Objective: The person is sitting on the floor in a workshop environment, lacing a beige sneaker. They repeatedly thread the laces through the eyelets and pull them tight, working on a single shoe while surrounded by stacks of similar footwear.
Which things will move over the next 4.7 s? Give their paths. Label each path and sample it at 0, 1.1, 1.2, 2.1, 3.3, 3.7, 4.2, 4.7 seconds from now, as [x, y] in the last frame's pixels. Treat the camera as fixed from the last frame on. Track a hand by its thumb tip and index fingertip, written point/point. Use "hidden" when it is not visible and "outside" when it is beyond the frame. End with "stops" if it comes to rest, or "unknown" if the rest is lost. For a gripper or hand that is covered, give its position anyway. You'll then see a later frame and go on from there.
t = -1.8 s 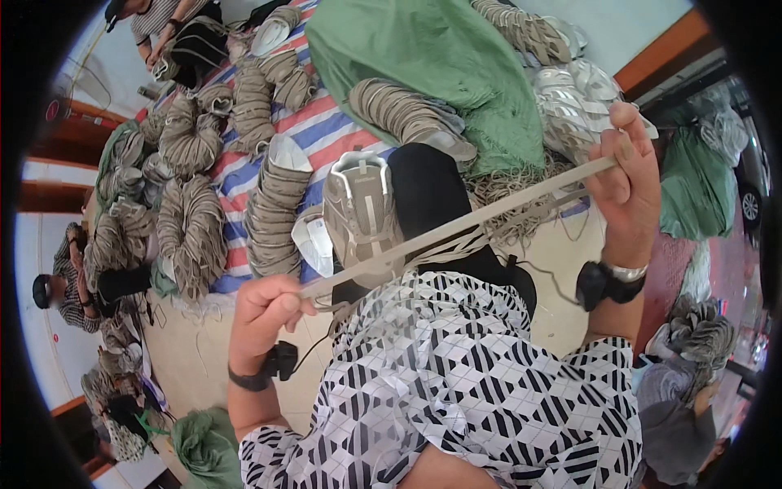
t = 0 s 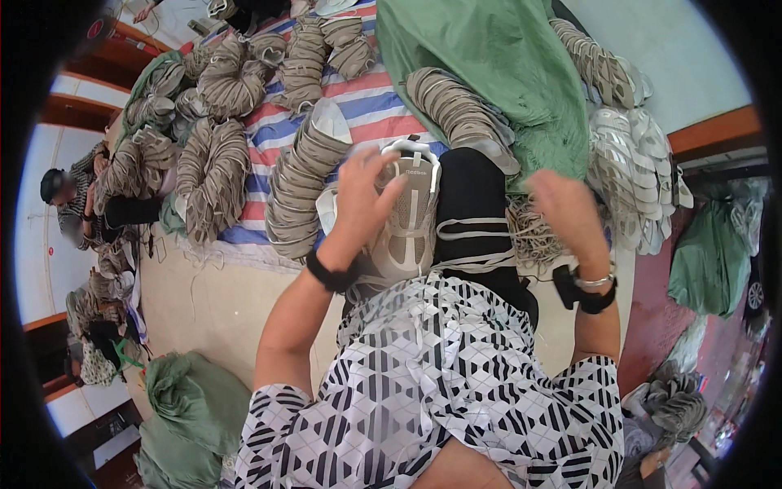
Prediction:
flat beige shoelace: [470, 222] hidden hidden [423, 230] [421, 230] [409, 235] [411, 230] [418, 228]
left hand: [403, 184]/[398, 163] [420, 197]/[405, 150] [420, 203]/[405, 154] [404, 223]/[396, 176] [398, 233]/[403, 223] [387, 223]/[384, 218] [355, 186]/[361, 194] [91, 310]/[91, 315]
right hand: [527, 195]/[524, 191] [421, 155]/[427, 155] [419, 155]/[425, 155] [435, 222]/[437, 221] [452, 218]/[455, 218] [447, 246]/[446, 240] [516, 180]/[505, 185] [655, 273]/[655, 270]

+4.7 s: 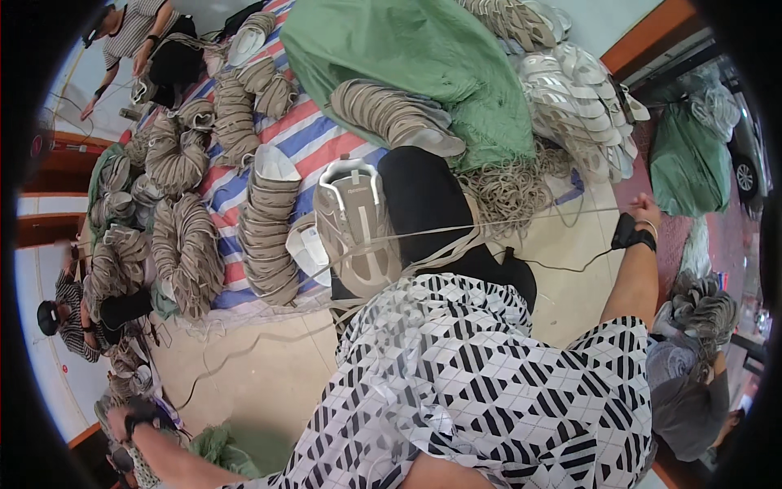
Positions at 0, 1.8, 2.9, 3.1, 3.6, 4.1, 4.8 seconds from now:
flat beige shoelace: [367, 244] [385, 248] [373, 237] [368, 243] [369, 241] [377, 251] [379, 242]
left hand: [117, 410]/[119, 414] [377, 236]/[376, 234] [370, 235]/[372, 227] [361, 212]/[369, 213] [365, 230]/[360, 221] [345, 182]/[332, 173] [356, 249]/[360, 262]
right hand: [635, 198]/[635, 195] [398, 238]/[401, 240] [388, 231]/[378, 215] [393, 233]/[392, 225] [383, 232]/[386, 225] [369, 205]/[365, 210] [413, 221]/[414, 218]

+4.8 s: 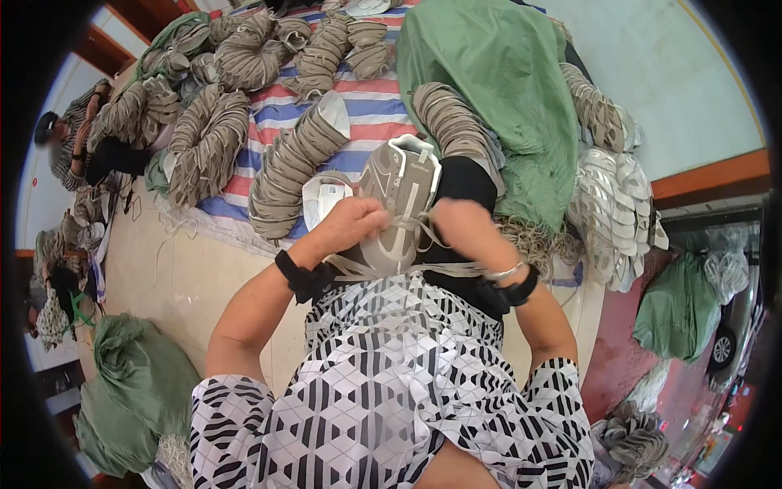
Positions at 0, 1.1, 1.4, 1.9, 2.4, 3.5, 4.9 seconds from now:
flat beige shoelace: [406, 221] [386, 223] [372, 222] [381, 217] [379, 217] [417, 185] [494, 189]
left hand: [384, 215]/[380, 229] [367, 215]/[361, 223] [369, 222]/[365, 204] [367, 220]/[373, 200] [372, 221]/[372, 209] [424, 141]/[434, 143] [462, 191]/[456, 208]
right hand: [444, 221]/[444, 219] [394, 200]/[390, 213] [381, 216]/[387, 217] [392, 211]/[391, 210] [384, 212]/[380, 214] [457, 119]/[435, 123] unknown

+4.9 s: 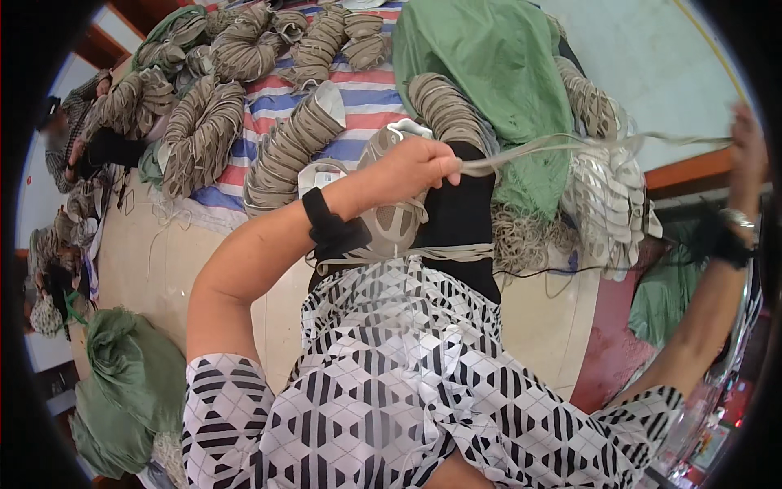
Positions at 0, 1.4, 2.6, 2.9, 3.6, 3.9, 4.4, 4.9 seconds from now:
beige sneaker upper: [396, 202] [396, 202] [396, 202] [396, 202] [391, 177] [391, 185] [397, 178] [396, 174]
flat beige shoelace: [489, 163] [446, 144] [384, 207] [389, 204] [415, 207] [414, 206] [401, 203] [398, 202]
left hand: [458, 165]/[452, 183] [378, 196]/[367, 158] [104, 266]/[100, 263] [227, 134]/[232, 128] [403, 194]/[405, 191] [405, 194]/[405, 194] [405, 191]/[405, 188] [400, 194]/[401, 187]

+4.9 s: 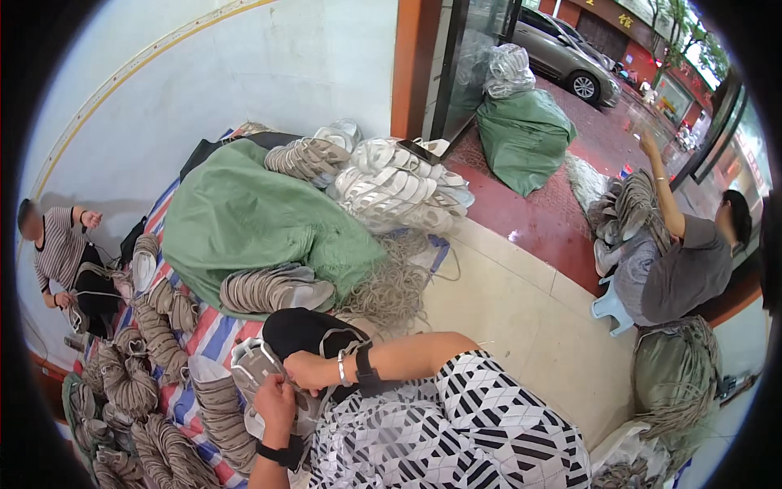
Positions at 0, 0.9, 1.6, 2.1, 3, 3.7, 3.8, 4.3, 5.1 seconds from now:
flat beige shoelace: [291, 389] hidden [267, 388] [263, 400] [269, 393] [283, 396] [282, 394] [278, 394] [275, 394]
left hand: [284, 386]/[281, 381] [280, 373]/[279, 368] [222, 382]/[223, 383] [220, 370]/[222, 352] [253, 384]/[260, 388] [267, 402]/[273, 408] [269, 401]/[275, 406] [273, 396]/[275, 402] [271, 397]/[262, 391]
right hand: [299, 381]/[300, 385] [295, 378]/[286, 371] [278, 385]/[277, 375] [246, 391]/[241, 383] [252, 374]/[256, 374] [263, 366]/[268, 367] [258, 362]/[258, 365] [282, 392]/[273, 392] [273, 388]/[272, 387]

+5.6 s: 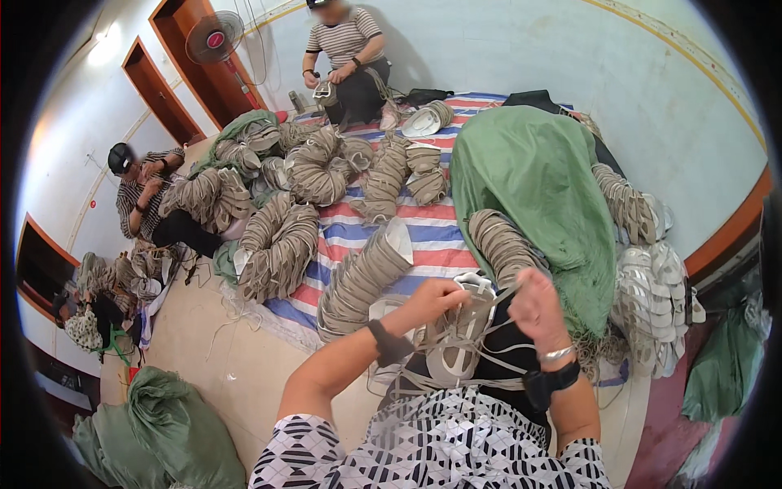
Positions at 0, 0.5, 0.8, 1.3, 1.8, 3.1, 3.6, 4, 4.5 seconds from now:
left hand: [469, 304]/[466, 306] [444, 276]/[447, 281] [238, 248]/[241, 250] [455, 341]/[451, 330] [451, 330]/[449, 327] [438, 319]/[438, 316] [420, 291]/[419, 282] [389, 269]/[387, 263] [388, 270]/[387, 264]
right hand: [526, 279]/[524, 278] [523, 282]/[516, 285] [652, 328]/[655, 331] [498, 338]/[492, 340] [508, 308]/[503, 319] [470, 351]/[476, 348] [493, 357]/[498, 352] [494, 345]/[496, 339] [483, 348]/[483, 348]

